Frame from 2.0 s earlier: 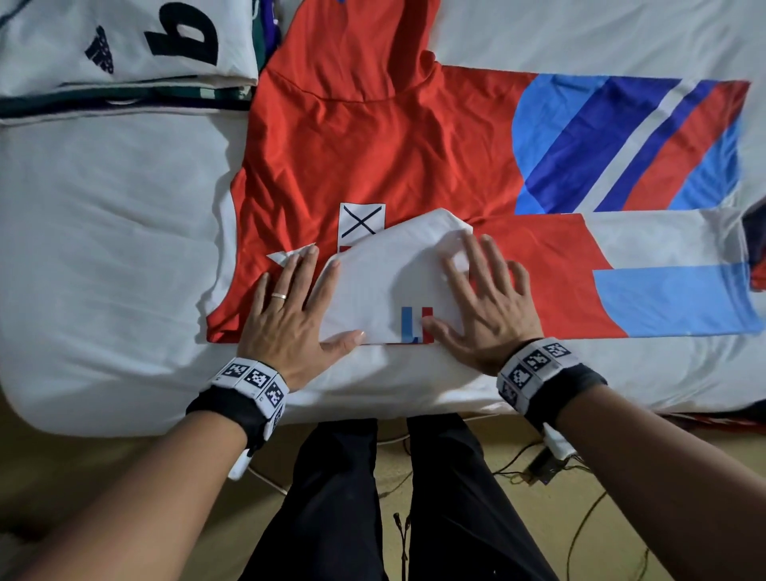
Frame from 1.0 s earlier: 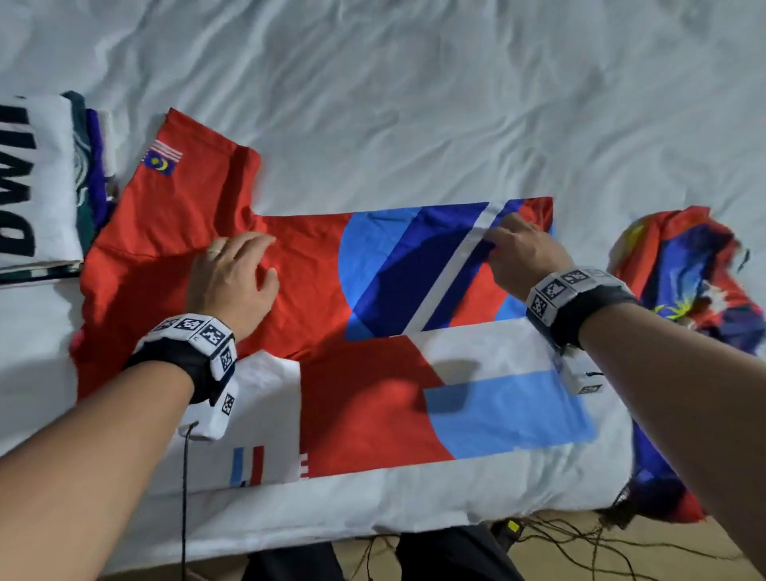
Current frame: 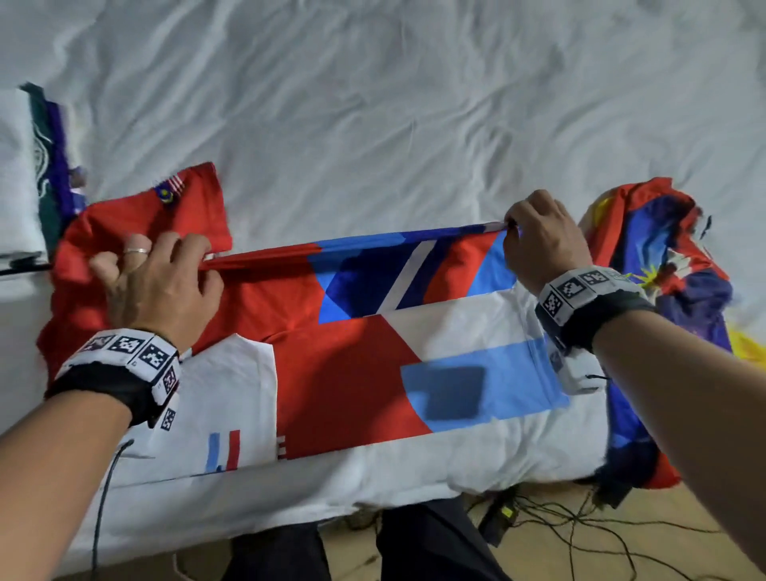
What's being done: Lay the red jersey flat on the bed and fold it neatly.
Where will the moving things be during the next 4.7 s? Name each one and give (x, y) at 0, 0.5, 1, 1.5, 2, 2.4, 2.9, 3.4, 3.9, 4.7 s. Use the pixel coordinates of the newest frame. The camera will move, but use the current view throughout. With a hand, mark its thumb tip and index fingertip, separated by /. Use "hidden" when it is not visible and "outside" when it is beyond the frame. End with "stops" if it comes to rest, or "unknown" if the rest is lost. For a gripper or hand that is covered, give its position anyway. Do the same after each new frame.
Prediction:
red jersey with blue and white pattern: (314, 347) (288, 362) (293, 363) (300, 360) (323, 368) (327, 361) (257, 370) (236, 372) (196, 389) (211, 389)
left hand: (203, 270)/(199, 255) (232, 376)/(213, 395) (270, 300)/(278, 288) (282, 299)/(270, 279) (349, 355)/(323, 298) (358, 361)/(325, 297) (329, 359)/(312, 315) (99, 460)/(84, 407) (42, 446)/(38, 397) (100, 514)/(103, 507)
right hand: (522, 230)/(515, 224) (525, 349)/(518, 348) (511, 278)/(500, 258) (519, 262)/(511, 248) (410, 348)/(422, 296) (399, 356)/(405, 303) (408, 327)/(420, 292) (217, 285)/(246, 262) (107, 462)/(101, 459) (165, 478)/(189, 465)

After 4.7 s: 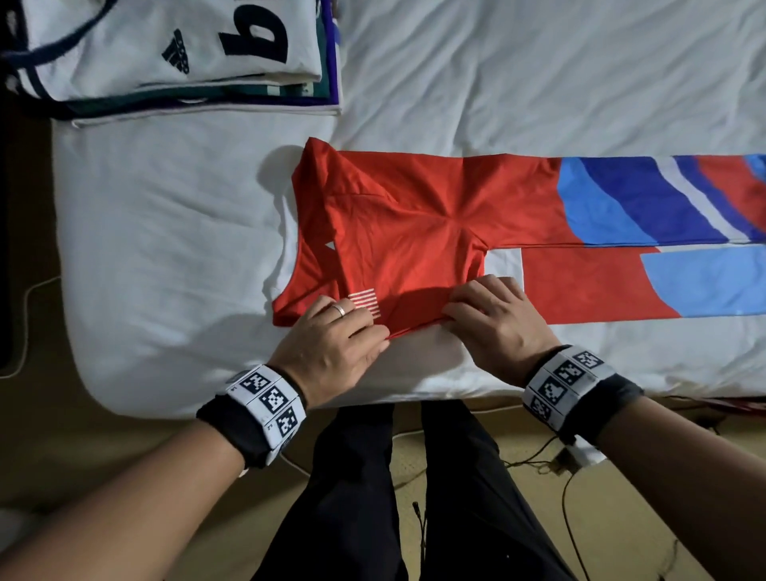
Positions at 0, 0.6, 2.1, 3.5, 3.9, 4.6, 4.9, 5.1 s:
red jersey with blue and white pattern: (503, 234) (490, 230) (477, 240) (509, 235) (514, 237) stops
left hand: (386, 339)/(377, 337) (282, 181)/(279, 163) (268, 152)/(271, 140) (345, 251)/(321, 187) (351, 259)/(334, 205) (333, 170)/(323, 174) (325, 154)/(330, 157) (323, 151)/(329, 160)
right hand: (445, 315)/(450, 313) (326, 259)/(349, 237) (451, 160)/(450, 150) (375, 369)/(387, 312) (410, 339)/(417, 344) (512, 162)/(499, 169) (520, 159)/(510, 160) (514, 149)/(515, 149)

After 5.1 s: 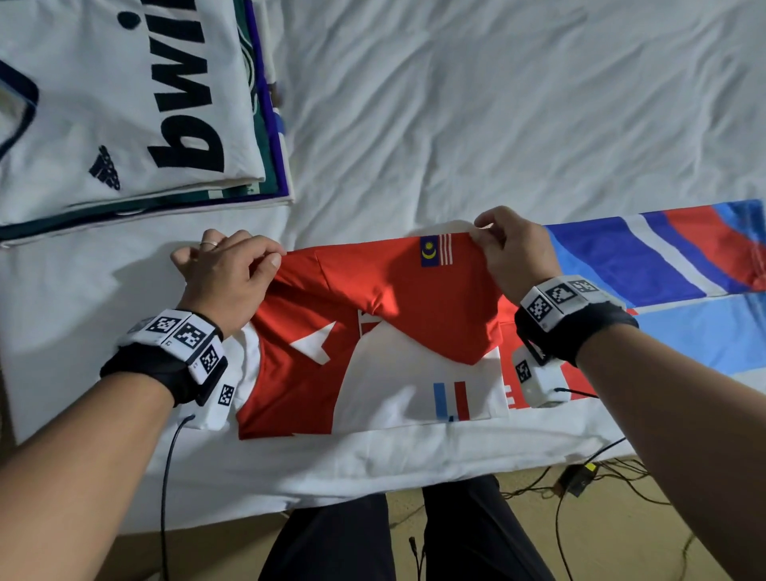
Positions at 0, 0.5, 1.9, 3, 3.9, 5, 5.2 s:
red jersey with blue and white pattern: (488, 323) (504, 323) (523, 318) (490, 348) (345, 358) (376, 334) (375, 336)
left hand: (275, 251)/(284, 256) (378, 315)/(350, 254) (733, 386)/(716, 353) (599, 410)/(592, 433) (251, 433)/(238, 431) (315, 418)/(283, 341) (286, 323)/(259, 274)
right hand: (476, 228)/(478, 225) (434, 335)/(441, 276) (749, 222)/(724, 205) (557, 231)/(563, 225) (233, 269)/(250, 276) (461, 396)/(465, 327) (473, 297)/(476, 262)

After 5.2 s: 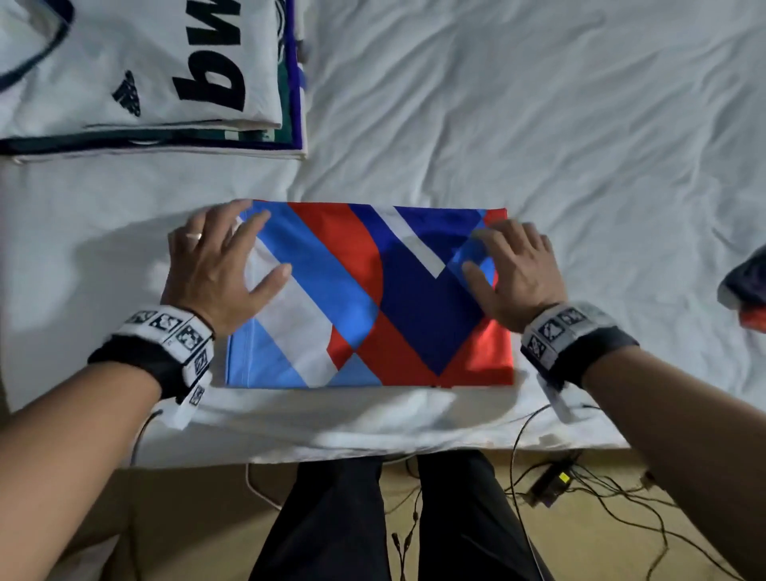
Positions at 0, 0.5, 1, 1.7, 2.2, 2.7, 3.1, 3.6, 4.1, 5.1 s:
red jersey with blue and white pattern: (369, 295) (373, 302) (466, 159) (424, 329) (415, 325) (359, 254) (73, 76) outside (99, 21) (115, 31)
left hand: (285, 267)/(263, 219) (287, 238)/(273, 233) (286, 163)/(283, 143) (330, 399)/(306, 383) (330, 340)/(312, 353) (232, 258)/(222, 226) outside outside outside (69, 95)/(41, 39)
right hand: (468, 265)/(475, 234) (473, 241)/(474, 234) (637, 161)/(651, 152) (537, 361)/(543, 359) (504, 330)/(517, 312) (489, 226)/(488, 199) (218, 30)/outside outside outside (201, 68)/outside

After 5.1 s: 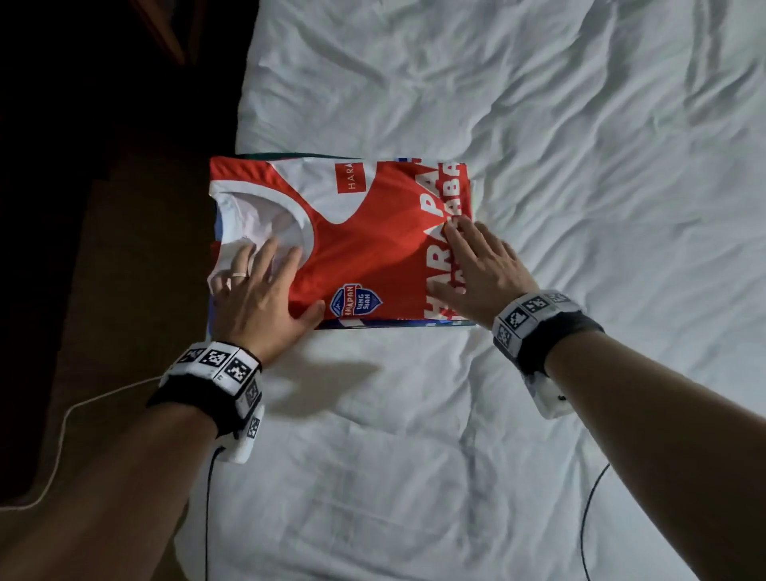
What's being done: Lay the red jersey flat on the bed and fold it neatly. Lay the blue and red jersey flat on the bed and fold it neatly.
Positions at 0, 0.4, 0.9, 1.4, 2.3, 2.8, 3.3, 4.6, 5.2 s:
red jersey with blue and white pattern: (345, 240) (378, 223) stops
left hand: (322, 302)/(296, 252) (578, 345)/(550, 332) outside outside outside outside outside unknown
right hand: (429, 282)/(449, 224) (667, 384)/(655, 368) outside outside outside outside outside unknown

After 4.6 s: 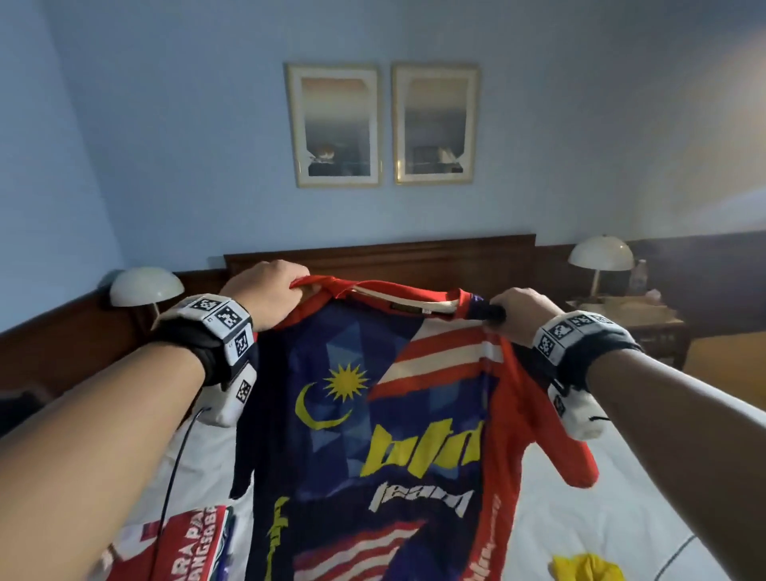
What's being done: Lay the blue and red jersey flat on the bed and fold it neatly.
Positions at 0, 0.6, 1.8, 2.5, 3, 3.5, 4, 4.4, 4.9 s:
blue and red jersey with yellow lettering: (383, 437) (423, 440) (358, 418) (348, 392) (399, 414) (411, 436) (401, 446) (391, 460) (377, 459)
left hand: (312, 285)/(299, 301) (368, 317)/(364, 323) (348, 275)/(374, 270) (284, 206)/(279, 230) (365, 331)/(353, 317) (378, 309)/(386, 315) (352, 296)/(353, 302) (302, 361)/(296, 368) (294, 407)/(282, 402)
right hand: (487, 325)/(491, 325) (418, 325)/(421, 320) (428, 310)/(411, 325) (411, 327)/(414, 335) (377, 300)/(367, 303) (433, 345)/(435, 346) (482, 412)/(482, 412) (488, 388)/(489, 392) (494, 389)/(497, 384)

